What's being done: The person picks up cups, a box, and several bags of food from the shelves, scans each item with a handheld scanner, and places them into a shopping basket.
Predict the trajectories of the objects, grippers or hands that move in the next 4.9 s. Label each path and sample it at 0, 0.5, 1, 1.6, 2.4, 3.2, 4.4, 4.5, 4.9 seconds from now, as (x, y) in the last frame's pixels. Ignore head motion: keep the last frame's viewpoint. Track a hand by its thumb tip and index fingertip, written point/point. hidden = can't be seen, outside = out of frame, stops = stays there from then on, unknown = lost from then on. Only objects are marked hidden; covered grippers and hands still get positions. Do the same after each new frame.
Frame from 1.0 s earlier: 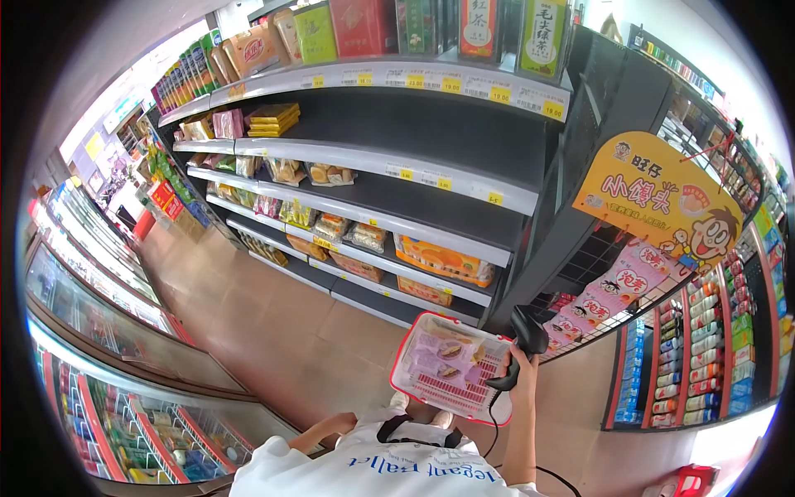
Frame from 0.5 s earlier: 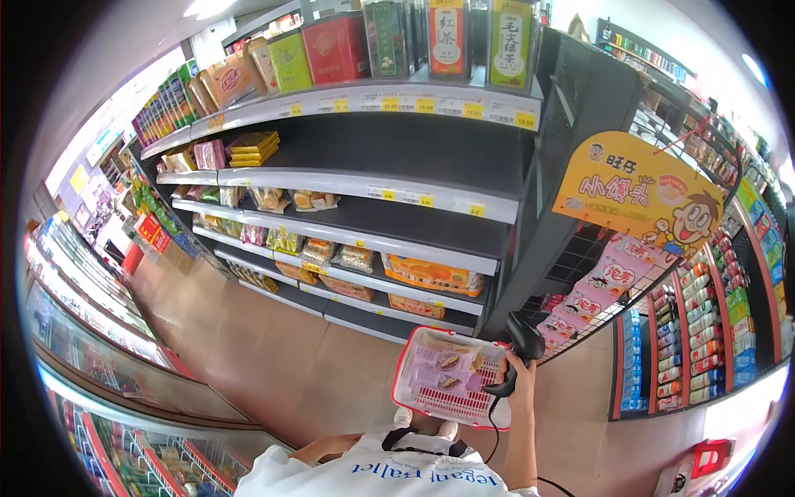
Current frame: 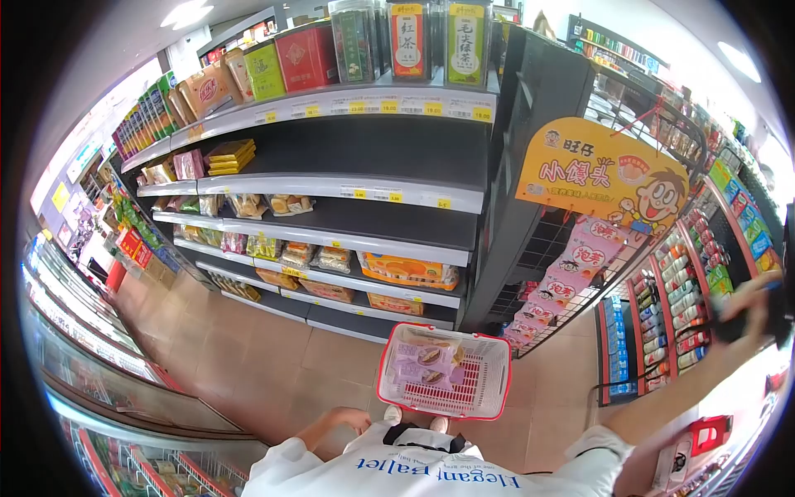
black corded handheld barcode scanner: (760, 318) hidden hidden (773, 193) (788, 226) (740, 380) (638, 373) (635, 368) (597, 333)
left hand: (369, 433)/(368, 436) (372, 429)/(373, 431) (371, 421)/(374, 417) (589, 434)/(596, 421) (590, 359)/(590, 360) (544, 457)/(550, 456) (362, 444)/(363, 440) stops

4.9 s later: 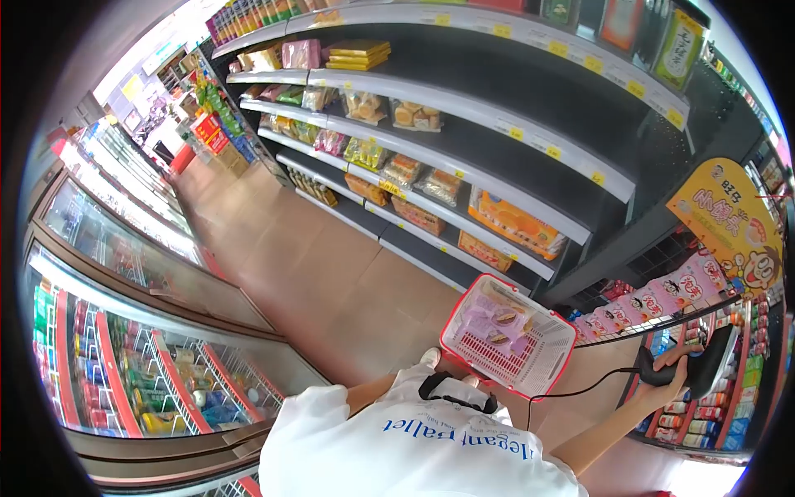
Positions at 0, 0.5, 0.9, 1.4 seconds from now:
black corded handheld barcode scanner: (692, 365) (674, 343) (665, 337) (658, 332)
left hand: (409, 388)/(410, 384) (391, 386)/(394, 379) (388, 377)/(390, 370) (368, 377)/(368, 377)
right hand: (683, 356)/(695, 339) (665, 336)/(675, 319) (655, 330)/(666, 314) (648, 324)/(660, 305)

